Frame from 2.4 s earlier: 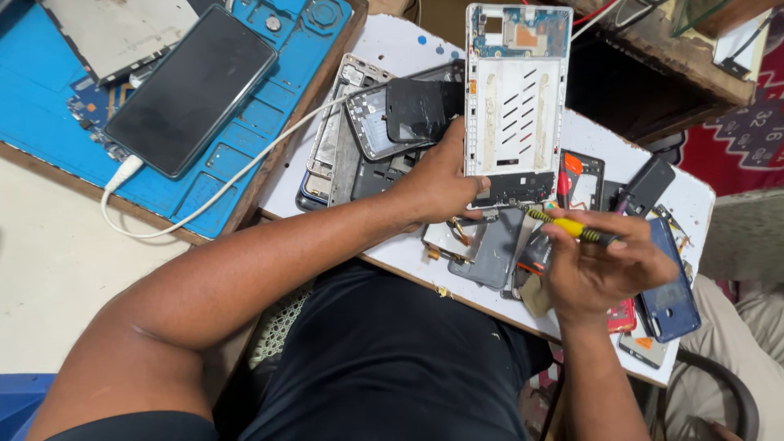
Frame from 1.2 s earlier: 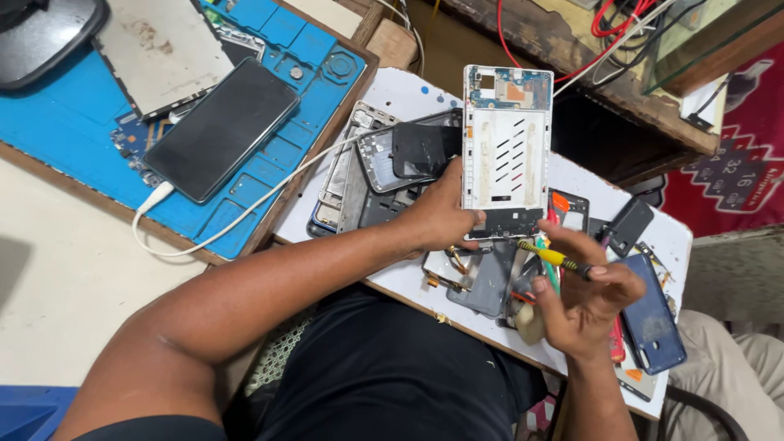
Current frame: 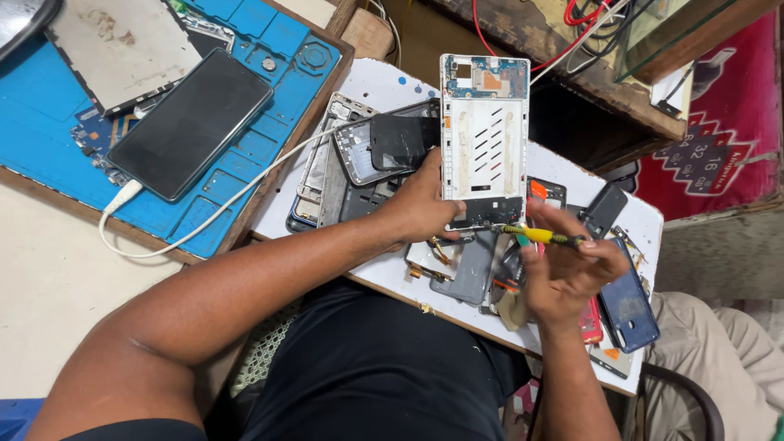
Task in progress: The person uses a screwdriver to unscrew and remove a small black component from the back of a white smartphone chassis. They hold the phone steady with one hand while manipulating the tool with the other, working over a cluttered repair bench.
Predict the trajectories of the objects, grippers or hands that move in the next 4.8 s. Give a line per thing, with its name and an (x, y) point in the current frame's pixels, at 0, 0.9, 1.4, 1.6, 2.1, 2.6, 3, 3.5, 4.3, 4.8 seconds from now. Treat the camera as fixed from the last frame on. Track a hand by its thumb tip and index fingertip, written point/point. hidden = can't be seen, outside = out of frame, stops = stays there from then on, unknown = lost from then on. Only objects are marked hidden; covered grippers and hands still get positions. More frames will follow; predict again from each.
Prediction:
white smartphone chassis: (484, 142) (485, 143) (482, 141) (481, 140) (487, 156) (504, 153) (503, 151) (504, 156) (493, 154) (489, 154)
yellow and black screwdriver: (539, 235) (539, 236) (541, 230) (547, 230) (595, 227) (586, 221) (581, 221) (590, 223) (564, 230) (566, 223)
left hand: (461, 206)/(457, 151) (460, 205)/(459, 153) (461, 204)/(457, 153) (460, 205)/(456, 152) (474, 217)/(454, 176) (495, 241)/(490, 214) (502, 230)/(498, 220) (468, 229)/(468, 208) (453, 231)/(460, 213) (450, 233)/(457, 213)
right hand: (524, 240)/(581, 240) (525, 242)/(579, 243) (535, 235)/(589, 238) (544, 238)/(595, 245) (602, 231)/(658, 233) (590, 228)/(641, 227) (582, 227)/(637, 228) (589, 224)/(646, 228) (557, 236)/(608, 237) (561, 230)/(612, 228)

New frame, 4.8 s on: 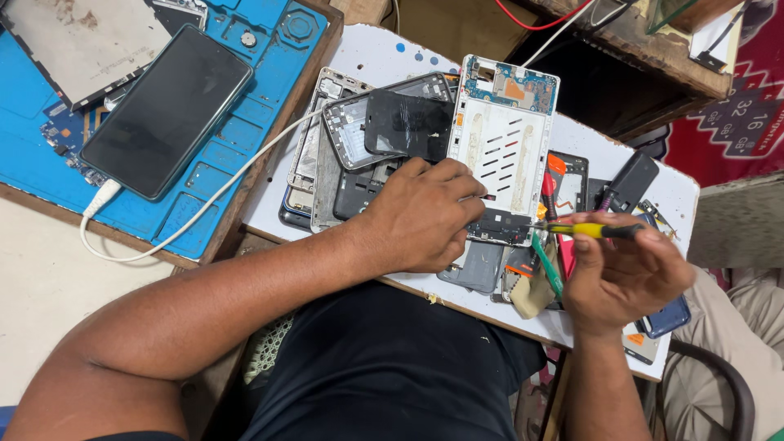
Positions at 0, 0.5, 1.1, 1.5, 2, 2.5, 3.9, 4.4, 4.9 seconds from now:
yellow and black screwdriver: (587, 229) (585, 229) (581, 232) (580, 233) (562, 232) (571, 233) (562, 227) (560, 234) (570, 228)
right hand: (580, 235)/(639, 238) (578, 235)/(636, 239) (577, 237)/(635, 239) (575, 238)/(633, 239) (555, 239)/(609, 236) (565, 236)/(624, 241) (546, 236)/(607, 240) (558, 239)/(612, 237) (564, 228)/(626, 229)

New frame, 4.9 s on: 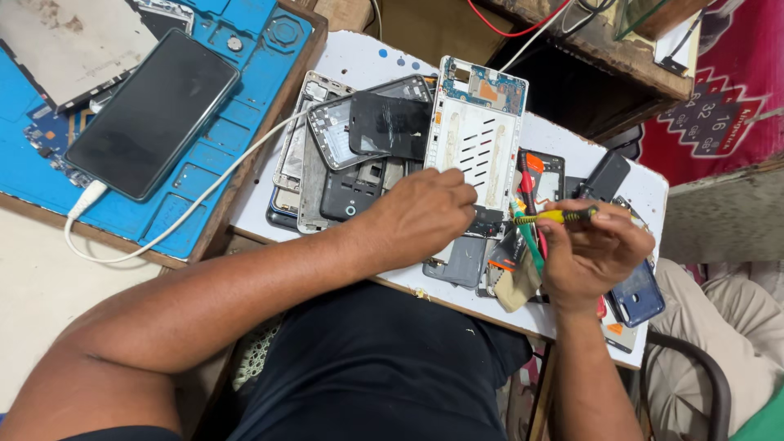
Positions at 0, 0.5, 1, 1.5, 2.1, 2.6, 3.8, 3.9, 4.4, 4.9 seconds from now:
yellow and black screwdriver: (552, 217) (538, 221) (544, 212) (550, 215) (546, 213) (563, 213) (579, 206) (572, 206) (565, 207) (552, 212)
left hand: (449, 223)/(449, 218) (457, 225)/(459, 220) (463, 225)/(473, 216) (474, 225)/(485, 209) (465, 223)/(490, 199) (477, 225)/(485, 208) (478, 229)/(483, 209) (478, 230)/(481, 212) (471, 222)/(472, 211) (466, 226)/(469, 214)
right hand: (547, 218)/(605, 216) (531, 226)/(583, 216) (545, 219)/(595, 210) (543, 216)/(601, 215) (535, 218)/(591, 210) (544, 214)/(611, 214) (560, 203)/(625, 208) (556, 204)/(622, 209) (550, 207)/(611, 209) (538, 217)/(599, 218)

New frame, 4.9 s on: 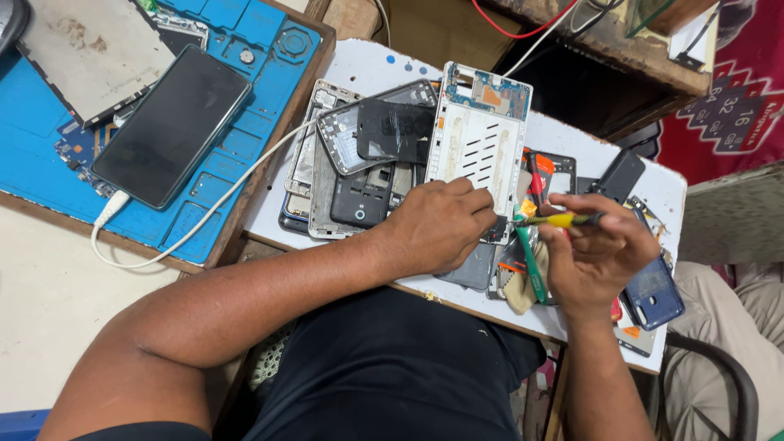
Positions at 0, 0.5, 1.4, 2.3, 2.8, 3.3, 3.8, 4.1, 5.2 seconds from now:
left hand: (475, 236)/(478, 224) (472, 240)/(478, 226) (464, 238)/(476, 227) (462, 238)/(469, 230) (463, 238)/(468, 230) (469, 237)/(479, 228) (463, 239)/(473, 228) (461, 239)/(473, 226) (481, 268)/(496, 217)
right hand: (546, 226)/(607, 225) (549, 232)/(606, 226) (552, 226)/(604, 217) (553, 221)/(603, 209) (558, 218)/(607, 220) (534, 219)/(583, 215) (539, 214)/(589, 203) (557, 210)/(606, 199) (557, 212)/(612, 198)

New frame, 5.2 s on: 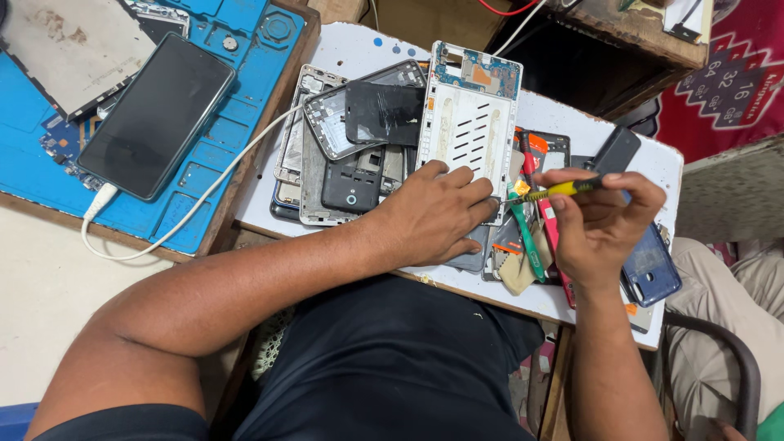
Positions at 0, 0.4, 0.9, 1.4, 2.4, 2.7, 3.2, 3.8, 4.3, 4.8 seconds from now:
yellow and black screwdriver: (561, 190) (558, 188) (559, 187) (564, 187) (578, 185) (576, 183) (568, 193) (545, 209) (541, 211) (542, 223)
left hand: (475, 253)/(488, 201) (473, 251)/(487, 202) (480, 253)/(492, 202) (482, 252)/(495, 202) (500, 213)/(493, 197) (496, 220)/(494, 189) (443, 217)/(449, 184) (438, 216)/(437, 193) stops
right hand: (550, 193)/(604, 175) (546, 200)/(603, 182) (548, 192)/(603, 175) (550, 192)/(608, 174) (579, 187)/(632, 174) (575, 186)/(630, 171) (561, 190)/(620, 181) (534, 217)/(590, 207) (531, 218)/(585, 208) (525, 219)/(582, 221)

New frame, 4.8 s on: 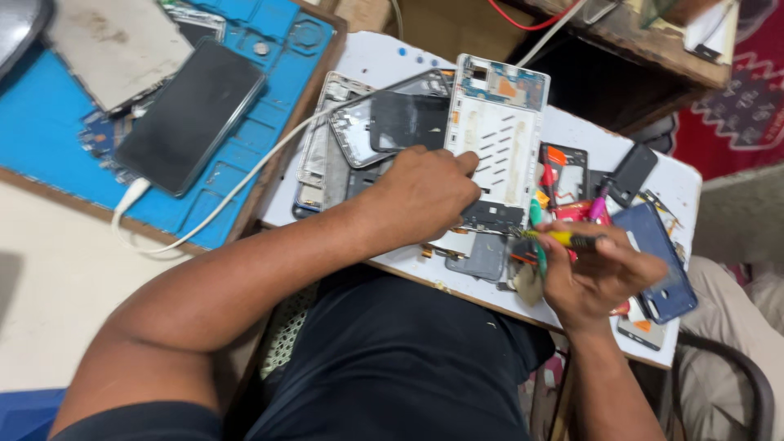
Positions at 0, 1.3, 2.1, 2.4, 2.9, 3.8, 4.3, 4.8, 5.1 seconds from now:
yellow and black screwdriver: (559, 239) (548, 244) (551, 233) (554, 231) (561, 232) (570, 225) (561, 229) (554, 234) (561, 231)
left hand: (453, 224)/(453, 203) (449, 228)/(453, 206) (473, 242)/(493, 222) (486, 243)/(496, 226) (488, 244)/(496, 226) (491, 245)/(497, 224) (491, 245)/(497, 225) (490, 246)/(500, 229) (491, 246)/(499, 231)
right hand: (541, 235)/(600, 239) (541, 248)/(596, 246) (552, 240)/(600, 232) (553, 235)/(601, 224) (556, 242)/(618, 234) (551, 229)/(617, 227) (547, 232)/(611, 225) (543, 238)/(602, 231) (548, 238)/(612, 228)

